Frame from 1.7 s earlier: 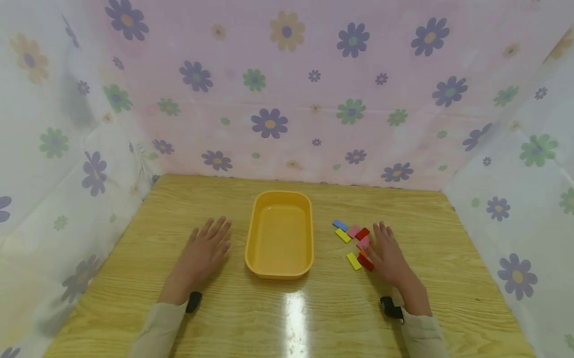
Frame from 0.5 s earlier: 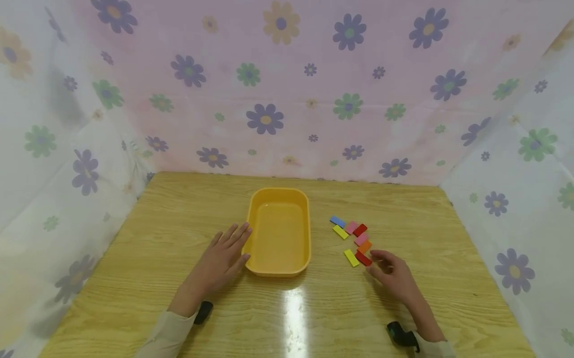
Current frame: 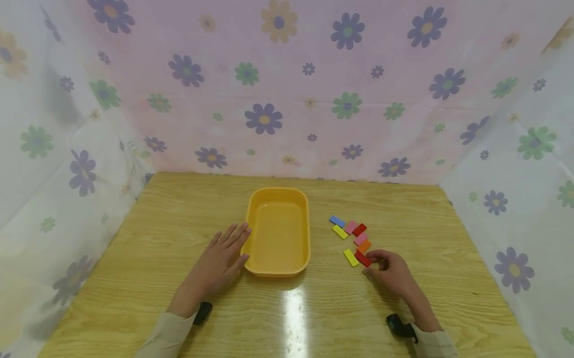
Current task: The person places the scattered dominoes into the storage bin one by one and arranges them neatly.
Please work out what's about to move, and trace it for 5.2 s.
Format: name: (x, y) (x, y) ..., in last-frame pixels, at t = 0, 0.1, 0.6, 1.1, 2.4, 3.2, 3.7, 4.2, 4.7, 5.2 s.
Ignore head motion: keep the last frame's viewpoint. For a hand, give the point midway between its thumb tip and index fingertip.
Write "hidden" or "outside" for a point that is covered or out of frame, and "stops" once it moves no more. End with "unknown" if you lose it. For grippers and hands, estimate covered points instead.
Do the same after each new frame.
red domino: (362, 259) (362, 258) (362, 259) (361, 259) (351, 259) (339, 259) (332, 255) (324, 256) (315, 251) (305, 245)
right hand: (359, 263) (359, 263) (359, 262) (358, 262) (350, 262) (337, 260) (332, 255) (326, 254) (319, 248) (309, 242)

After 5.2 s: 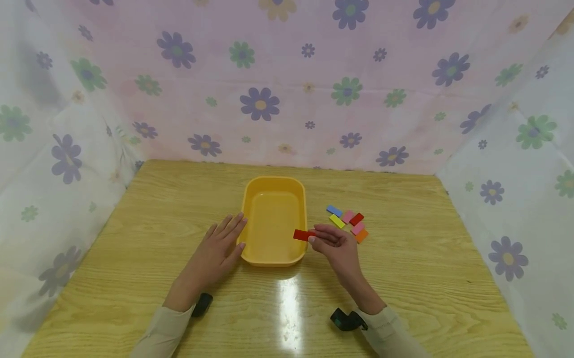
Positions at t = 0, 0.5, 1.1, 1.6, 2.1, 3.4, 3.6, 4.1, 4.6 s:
red domino: (303, 236) (289, 218) (273, 189) (268, 188) (268, 201) stops
right hand: (306, 233) (292, 214) (276, 185) (266, 183) (266, 195) (270, 198) (270, 197) (296, 173) (337, 195)

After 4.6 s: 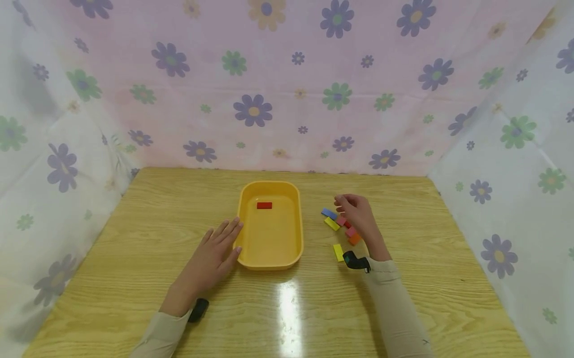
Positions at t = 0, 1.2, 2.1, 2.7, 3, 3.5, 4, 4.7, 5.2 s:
yellow domino: (339, 253) (339, 251) (337, 252) (337, 255) (337, 254) (336, 249) (333, 253) (327, 255) (322, 256)
right hand: (330, 197) (333, 253) (331, 256) (332, 258) (332, 257) (332, 252) (328, 255) (323, 257) (318, 256)

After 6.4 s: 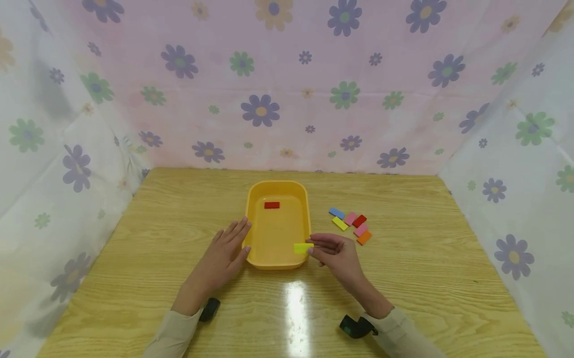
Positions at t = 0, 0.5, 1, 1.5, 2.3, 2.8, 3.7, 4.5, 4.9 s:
yellow domino: (304, 248) (290, 228) (280, 206) (275, 195) (273, 212) stops
right hand: (304, 242) (291, 224) (281, 203) (276, 192) (271, 206) (271, 208) (272, 206) (275, 203) (293, 185)

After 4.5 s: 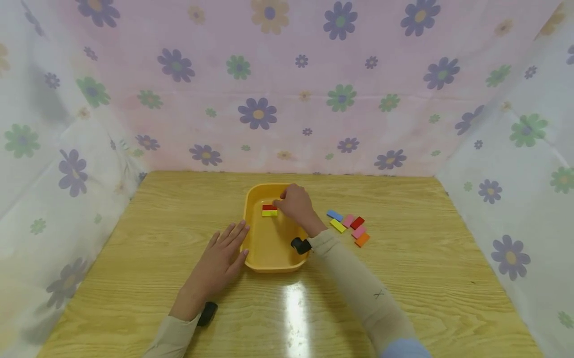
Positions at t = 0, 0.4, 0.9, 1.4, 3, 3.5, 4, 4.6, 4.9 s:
blue domino: (335, 215) (335, 215) (335, 215) (334, 214) (334, 210) (336, 208) (335, 207) (328, 212) (323, 216)
right hand: (273, 205) (290, 188) (323, 197) (325, 210) (328, 212) (330, 208) (331, 206) (323, 213) (319, 216)

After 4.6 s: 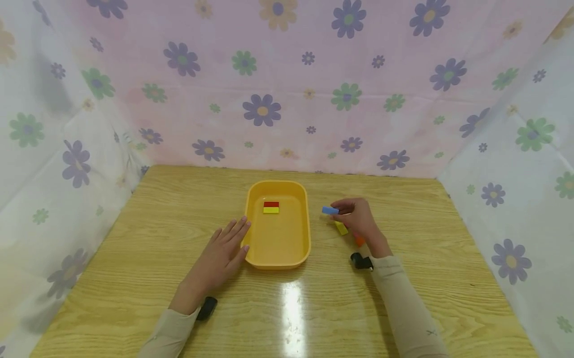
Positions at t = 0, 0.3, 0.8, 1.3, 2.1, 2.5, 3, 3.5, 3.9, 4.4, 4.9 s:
blue domino: (330, 211) (325, 215) (319, 214) (316, 213) (299, 209) (290, 201) (278, 193) (272, 201) (270, 216) stops
right hand: (325, 212) (321, 215) (316, 213) (314, 211) (299, 205) (289, 197) (276, 189) (271, 196) (269, 214) stops

